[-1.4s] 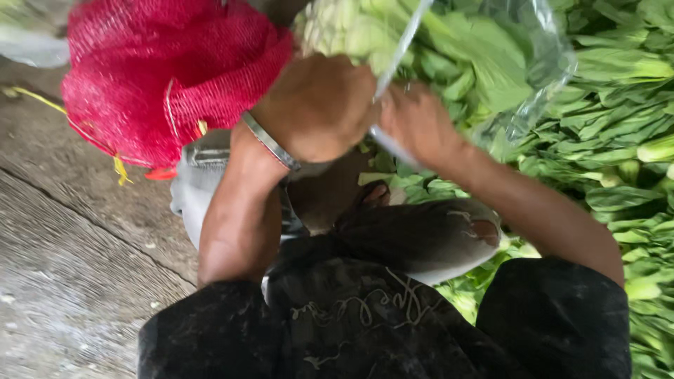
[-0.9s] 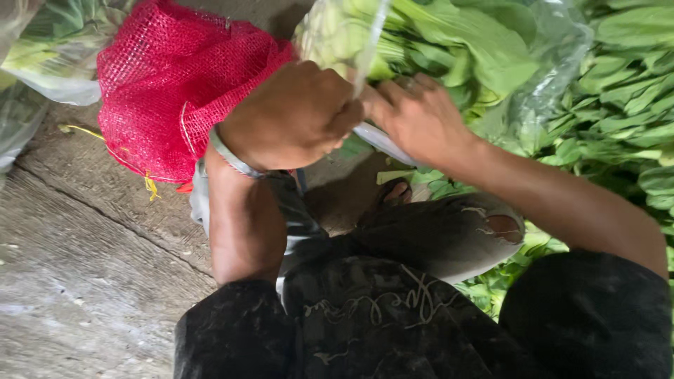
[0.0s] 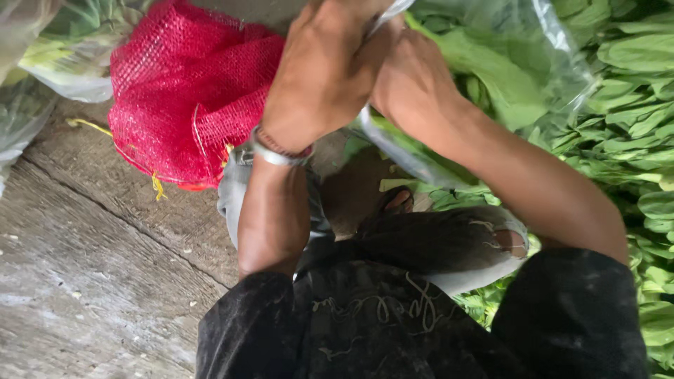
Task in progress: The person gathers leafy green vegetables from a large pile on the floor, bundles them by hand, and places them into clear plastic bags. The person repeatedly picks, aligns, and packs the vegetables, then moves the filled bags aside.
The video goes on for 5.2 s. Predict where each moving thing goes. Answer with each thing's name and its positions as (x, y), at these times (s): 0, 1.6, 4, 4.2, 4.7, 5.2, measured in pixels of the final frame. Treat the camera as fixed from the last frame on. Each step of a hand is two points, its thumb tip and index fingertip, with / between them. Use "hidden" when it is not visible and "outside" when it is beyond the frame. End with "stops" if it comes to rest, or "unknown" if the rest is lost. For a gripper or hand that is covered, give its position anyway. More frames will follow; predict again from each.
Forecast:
clear plastic bag of bok choy: (469, 84) (425, 64) (399, 74) (354, 66) (350, 66) (389, 102)
bok choy head with thick pale base: hidden hidden hidden hidden (591, 248) (421, 75)
left hand: (385, 29)/(387, 6) outside outside outside outside outside
right hand: (376, 75)/(378, 64) (466, 25)/outside unknown

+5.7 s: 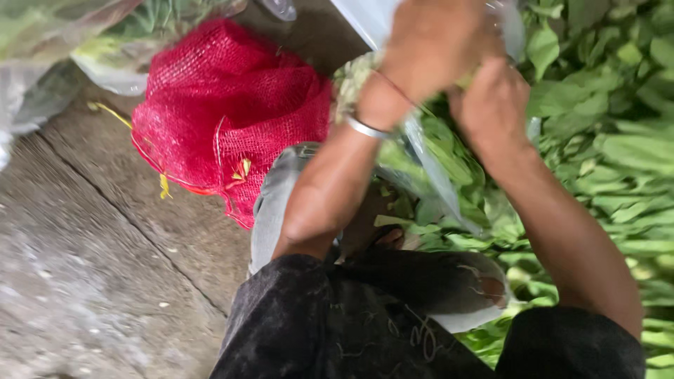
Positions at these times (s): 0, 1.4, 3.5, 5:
clear plastic bag of bok choy: (432, 132) (431, 138) (501, 203) outside
left hand: (493, 26)/(480, 23) (658, 135)/(623, 158) unknown
right hand: (452, 78)/(479, 49) (494, 118)/(519, 96) (560, 170)/(556, 129) outside

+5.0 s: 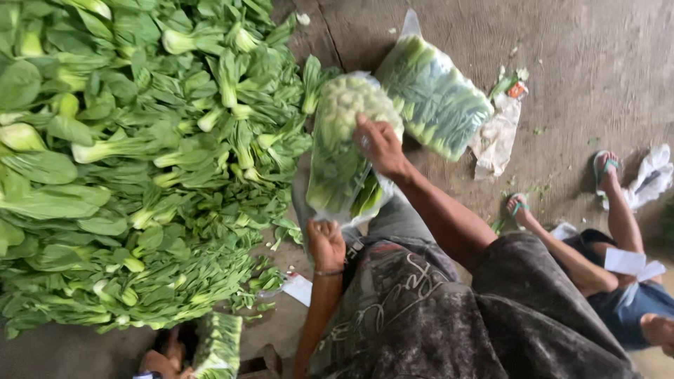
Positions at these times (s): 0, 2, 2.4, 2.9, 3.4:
clear plastic bag of bok choy: (351, 147) outside outside stops
left hand: (307, 211)/(314, 225) outside outside outside outside
right hand: (361, 111)/(368, 144) outside outside outside outside

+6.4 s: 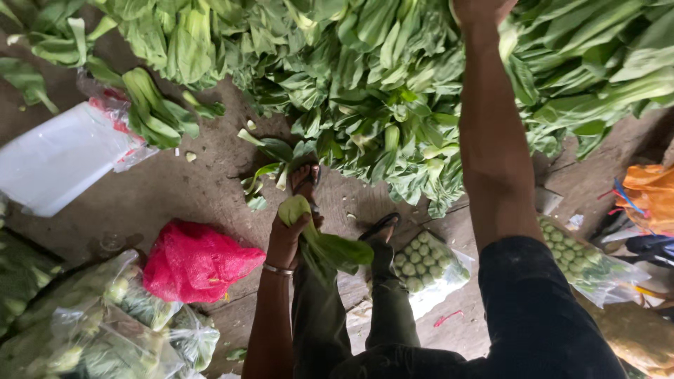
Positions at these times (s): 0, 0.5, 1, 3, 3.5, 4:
bok choy head with dark leaves: (314, 234) (289, 205) (284, 197) (292, 166) (278, 191) (280, 189)
bok choy head with long leaves: hidden (509, 28) (477, 34) (307, 204) (294, 226) (309, 220)
left hand: (309, 215)/(303, 199) (301, 201)/(285, 188) (297, 195)/(279, 178) (306, 209)/(296, 169) (290, 224)/(280, 191) (314, 223)/(278, 188)

